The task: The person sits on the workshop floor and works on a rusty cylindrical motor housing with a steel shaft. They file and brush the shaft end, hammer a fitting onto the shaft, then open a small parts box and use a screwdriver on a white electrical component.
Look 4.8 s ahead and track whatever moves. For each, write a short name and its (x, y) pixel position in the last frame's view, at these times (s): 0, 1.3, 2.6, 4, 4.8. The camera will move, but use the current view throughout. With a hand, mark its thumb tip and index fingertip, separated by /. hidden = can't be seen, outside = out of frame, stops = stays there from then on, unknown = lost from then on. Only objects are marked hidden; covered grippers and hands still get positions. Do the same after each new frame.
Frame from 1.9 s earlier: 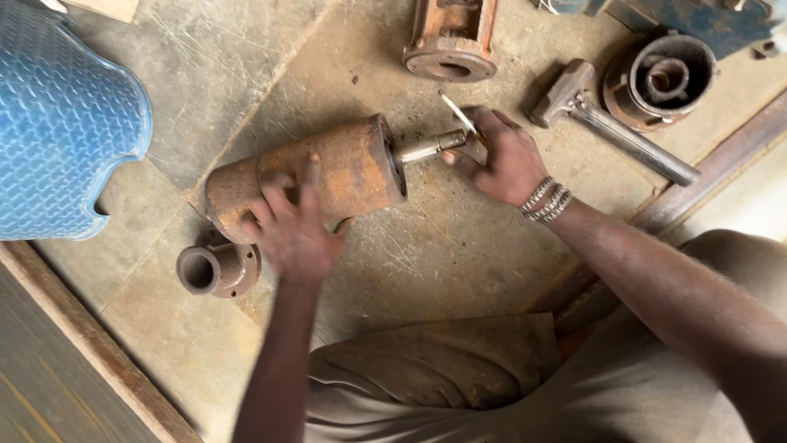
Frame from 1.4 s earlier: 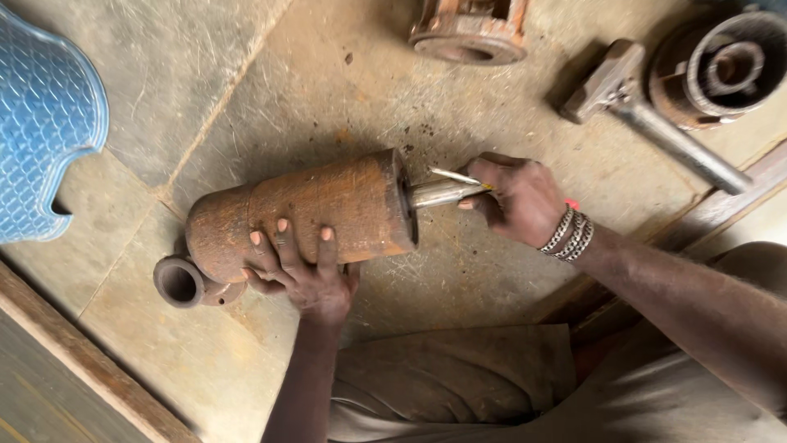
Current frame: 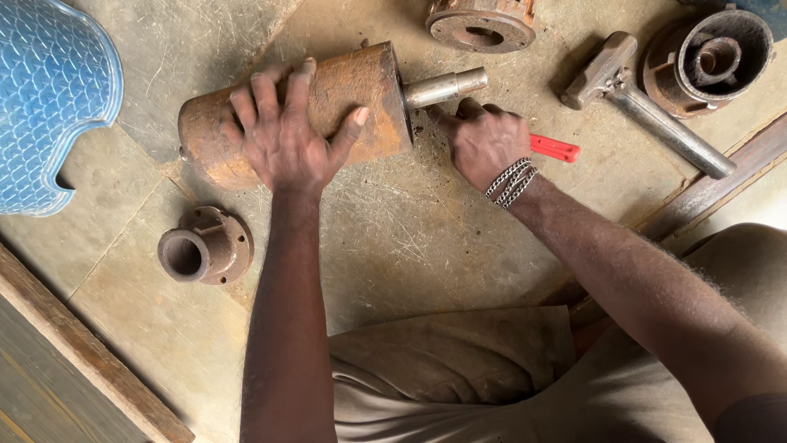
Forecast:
rusty cylindrical motor housing with steel shaft: (298, 116) (304, 141) (302, 145) (307, 141) (332, 143)
red-handled screwdriver: (498, 135) (501, 166) (500, 161) (508, 178) (551, 159)
left hand: (364, 108)/(308, 62) (379, 160)/(311, 105) (377, 165)/(310, 116) (370, 159)/(306, 118) (379, 120)/(323, 61)
right hand: (468, 137)/(458, 135) (456, 172)/(470, 181) (449, 165)/(451, 156) (488, 179)/(459, 147) (507, 162)/(494, 153)

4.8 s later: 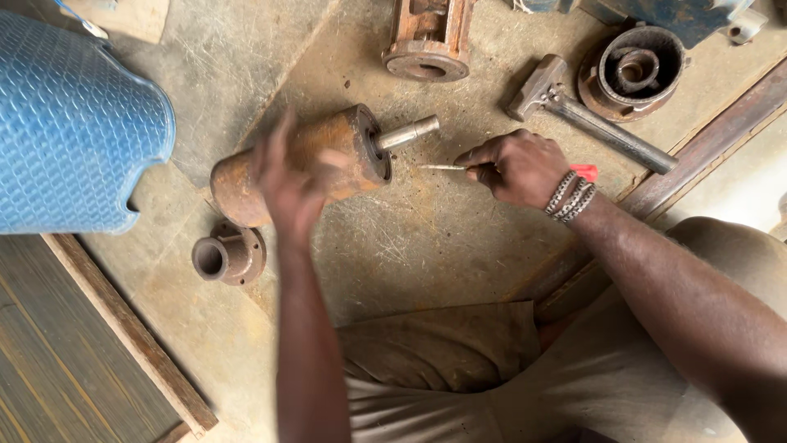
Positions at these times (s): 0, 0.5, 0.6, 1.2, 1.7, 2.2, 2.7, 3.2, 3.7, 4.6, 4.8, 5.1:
rusty cylindrical motor housing with steel shaft: (303, 165) (307, 193) (309, 197) (309, 189) (299, 176) (295, 159) (290, 160) (289, 166) (291, 172) stops
red-handled screwdriver: (507, 170) (479, 175) (479, 178) (470, 168) (452, 128) (455, 130) (471, 161) (468, 155) (465, 181) (467, 185) (458, 183) (463, 176)
left hand: (341, 146)/(291, 105) (380, 229)/(337, 159) (376, 241)/(340, 170) (378, 211)/(338, 158) (372, 194)/(325, 141) (365, 192)/(329, 124) (338, 149)/(282, 105) (344, 159)/(298, 128) (349, 173)/(302, 138) stops
right hand: (466, 175)/(457, 168) (463, 188)/(470, 192) (465, 192)/(473, 199) (449, 160)/(437, 157) (423, 137)/(428, 113) (414, 132)/(415, 111) (442, 168)/(433, 152) (441, 165)/(450, 175) (419, 175)/(407, 158) (429, 182)/(427, 181) (425, 178)/(418, 174) (430, 183)/(430, 178)

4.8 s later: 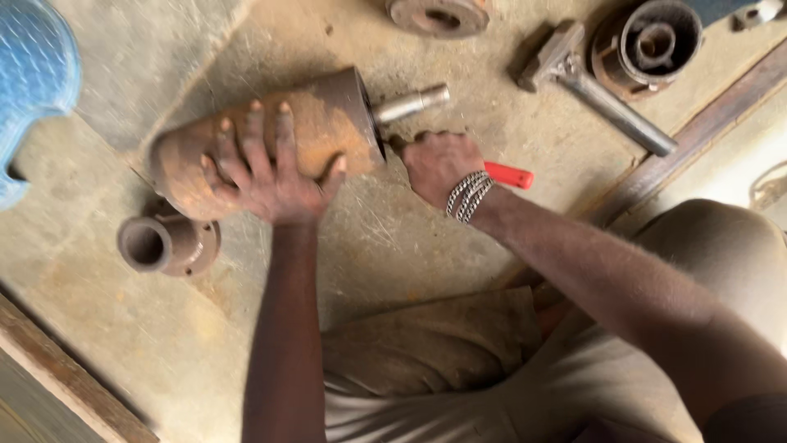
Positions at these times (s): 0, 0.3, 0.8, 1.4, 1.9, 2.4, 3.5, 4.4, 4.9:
rusty cylindrical motor housing with steel shaft: (271, 143) (271, 141) (272, 142) (272, 142) (273, 143) (271, 148) (276, 122) (280, 131) (285, 129)
red-handled screwdriver: (455, 160) (458, 153) (467, 148) (462, 145) (475, 136) (468, 115) (468, 91) (473, 130) (472, 133)
left hand: (341, 152)/(274, 103) (340, 147)/(277, 99) (336, 149)/(279, 107) (336, 154)/(276, 108) (338, 156)/(277, 109) (166, 156)/(146, 172) (131, 137)/(170, 171) (179, 123)/(175, 123) (180, 122)/(172, 120)
right hand: (420, 153)/(409, 148) (424, 159)/(420, 153) (436, 156)/(436, 160) (425, 168)/(434, 164) (458, 124)/(448, 131) (427, 117)/(421, 97) (420, 96)/(415, 77) (437, 122)/(442, 135) (441, 139)/(435, 133)

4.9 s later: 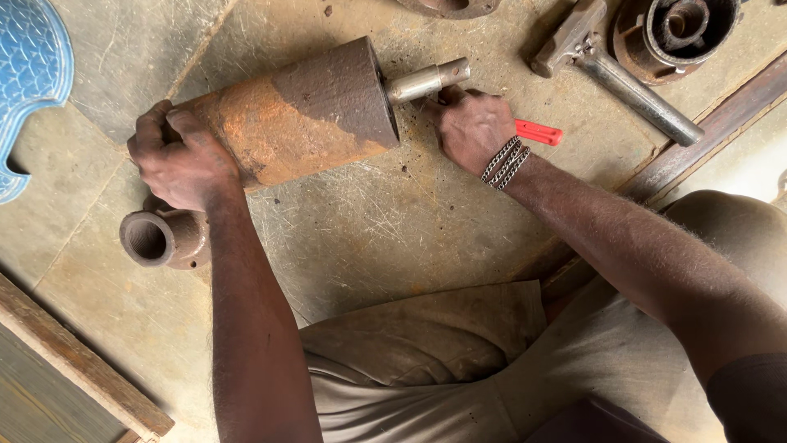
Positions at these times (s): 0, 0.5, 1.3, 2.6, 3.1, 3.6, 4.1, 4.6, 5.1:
rusty cylindrical motor housing with steel shaft: (285, 116) (286, 115) (284, 115) (288, 115) (285, 116) (281, 115) (276, 118) (288, 152) (289, 145)
red-handled screwdriver: (482, 118) (482, 122) (485, 131) (484, 139) (481, 125) (527, 117) (612, 46) (501, 145) (480, 147)
left hand: (174, 112)/(167, 109) (170, 108)/(168, 107) (171, 115)/(172, 113) (172, 114)/(171, 110) (172, 116)/(168, 108) (169, 109)/(167, 107) (169, 119)/(153, 116) (185, 189)/(156, 176) (185, 179)/(156, 166)
right hand: (448, 124)/(443, 118) (447, 124)/(437, 112) (446, 140)/(457, 153) (429, 142)/(442, 152) (434, 139)/(445, 142) (499, 124)/(472, 106) (575, 38)/(579, 30) (479, 158)/(489, 161) (455, 156)/(466, 172)

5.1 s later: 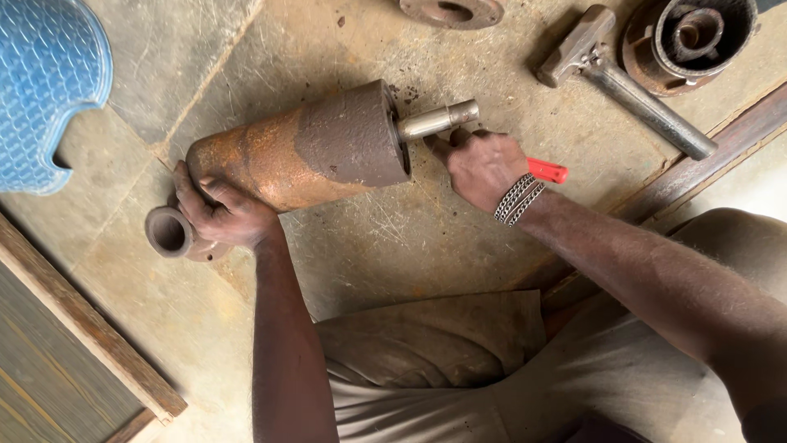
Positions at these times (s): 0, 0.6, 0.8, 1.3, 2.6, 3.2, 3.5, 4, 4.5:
rusty cylindrical motor housing with steel shaft: (301, 148) (302, 147) (299, 146) (299, 160) (301, 157) (298, 85) stops
red-handled screwdriver: (489, 154) (493, 153) (493, 156) (496, 184) (493, 150) (532, 95) (512, 137) (497, 127) (505, 129)
left hand: (202, 178)/(179, 164) (202, 181)/(179, 164) (201, 182)/(177, 163) (193, 184)/(172, 162) (191, 196)/(201, 178) (177, 107)/(197, 96) (237, 46)/(198, 39) (279, 29)/(273, 28) (352, 146)/(322, 34)
right hand: (465, 162)/(475, 178) (463, 155)/(462, 156) (461, 166)/(469, 169) (458, 192)/(455, 196) (448, 155)/(450, 156) (495, 73)/(508, 63) (469, 134)/(480, 143) (470, 127)/(457, 111) (465, 132)/(478, 145)

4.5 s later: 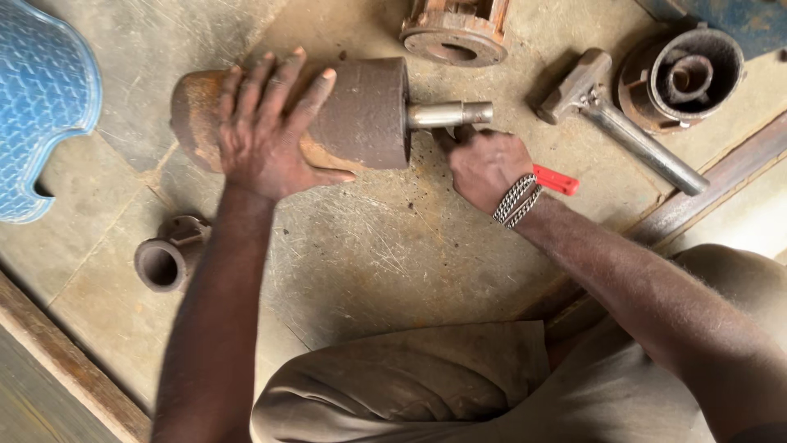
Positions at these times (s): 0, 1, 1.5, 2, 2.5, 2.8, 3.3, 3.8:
rusty cylindrical motor housing with steel shaft: (294, 116) (296, 133) (296, 132) (298, 134) (301, 135) (301, 135) (296, 128) (303, 149)
red-handled screwdriver: (500, 160) (491, 179) (499, 175) (504, 173) (498, 211) (509, 209) (696, 16) (489, 99)
left hand: (351, 179)/(324, 72) (365, 188)/(329, 115) (360, 192)/(332, 118) (362, 189)/(318, 116) (426, 171)/(426, 167) (284, 146)/(292, 147) (371, 199)/(346, 78) (385, 202)/(355, 98)
right hand: (461, 162)/(474, 175) (449, 183)/(459, 186) (468, 182)/(456, 179) (487, 155)/(463, 138) (472, 214)/(446, 192) (481, 206)/(459, 200) (712, 3)/outside (562, 74)/(567, 63)

